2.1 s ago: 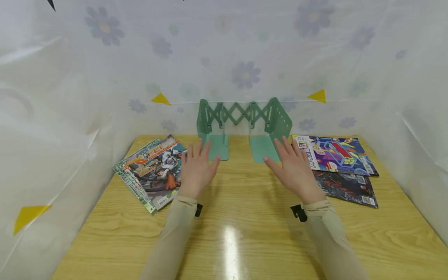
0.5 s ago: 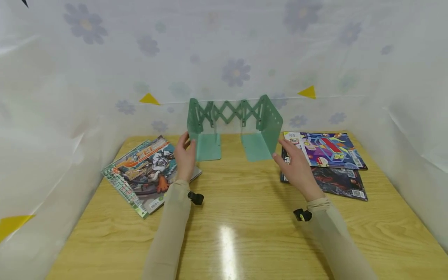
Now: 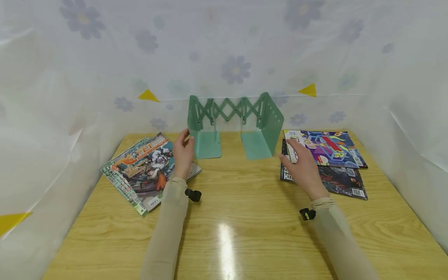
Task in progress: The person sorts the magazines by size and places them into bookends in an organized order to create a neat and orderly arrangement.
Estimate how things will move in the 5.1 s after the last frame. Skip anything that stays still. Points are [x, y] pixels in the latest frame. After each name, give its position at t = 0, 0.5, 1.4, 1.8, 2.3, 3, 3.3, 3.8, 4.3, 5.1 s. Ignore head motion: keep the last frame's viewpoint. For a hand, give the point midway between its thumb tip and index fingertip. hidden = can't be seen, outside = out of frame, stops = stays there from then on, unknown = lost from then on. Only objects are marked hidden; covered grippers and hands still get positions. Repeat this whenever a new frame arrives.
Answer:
colorful purple magazine with yellow back cover: [325, 149] [325, 149] [325, 149] [325, 149] [325, 148] [325, 148] [325, 147] [324, 146] [322, 144] [314, 132]
right hand: [286, 147] [300, 147] [314, 156] [308, 160] [309, 159] [309, 159] [311, 158] [312, 157] [316, 151] [323, 140]

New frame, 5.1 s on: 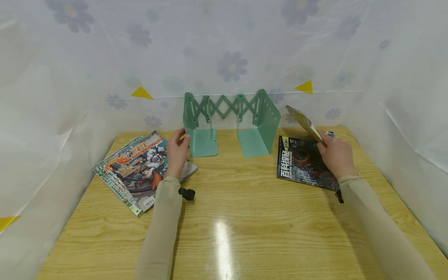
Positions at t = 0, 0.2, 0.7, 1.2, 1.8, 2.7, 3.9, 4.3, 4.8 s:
colorful purple magazine with yellow back cover: [311, 129] [312, 126] [320, 121] [325, 123] [326, 126] [325, 135] [313, 142] [301, 145] [293, 146]
right hand: [320, 137] [323, 134] [331, 135] [337, 134] [339, 140] [339, 145] [328, 157] [317, 159] [309, 158]

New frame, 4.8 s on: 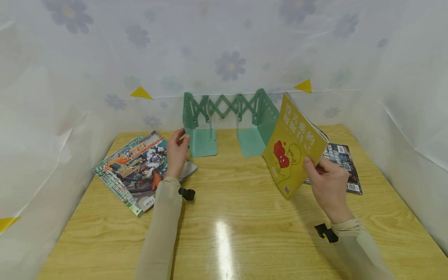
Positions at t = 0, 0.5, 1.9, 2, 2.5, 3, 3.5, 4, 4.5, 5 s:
colorful purple magazine with yellow back cover: [293, 146] [282, 144] [266, 129] [265, 129] [261, 129] [257, 126] [254, 124] [252, 123] [250, 121] [247, 119]
right hand: [308, 158] [299, 153] [278, 138] [276, 137] [271, 138] [267, 135] [263, 130] [261, 127] [257, 124] [255, 121]

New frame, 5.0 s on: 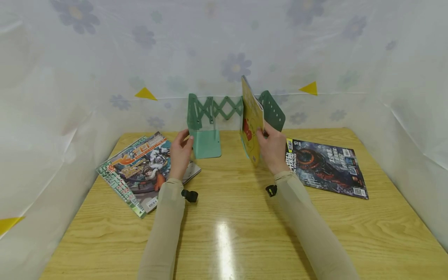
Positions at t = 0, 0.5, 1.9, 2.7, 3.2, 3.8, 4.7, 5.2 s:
right hand: [260, 124] [257, 121] [248, 124] [248, 125] [252, 132] [268, 144] [290, 158] [306, 167]

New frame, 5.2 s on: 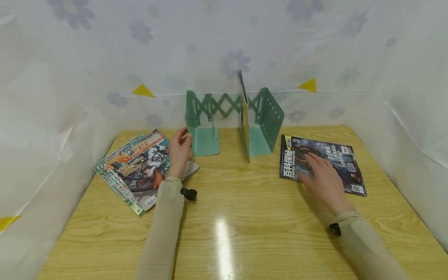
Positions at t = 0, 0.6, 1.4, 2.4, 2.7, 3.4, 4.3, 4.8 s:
right hand: [305, 165] [308, 173] [305, 175] [304, 173] [304, 172] [303, 172] [312, 171] [311, 167]

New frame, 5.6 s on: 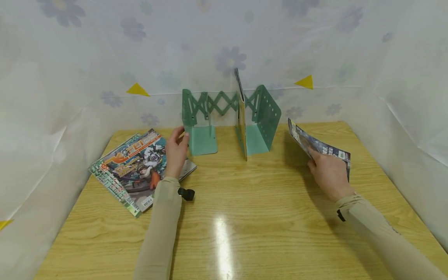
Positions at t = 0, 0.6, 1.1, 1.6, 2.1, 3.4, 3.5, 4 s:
dark magazine with green back cover: [320, 149] [318, 140] [319, 136] [319, 131] [325, 128] [327, 129] stops
right hand: [310, 154] [316, 149] [322, 146] [324, 144] [330, 148] [332, 146] stops

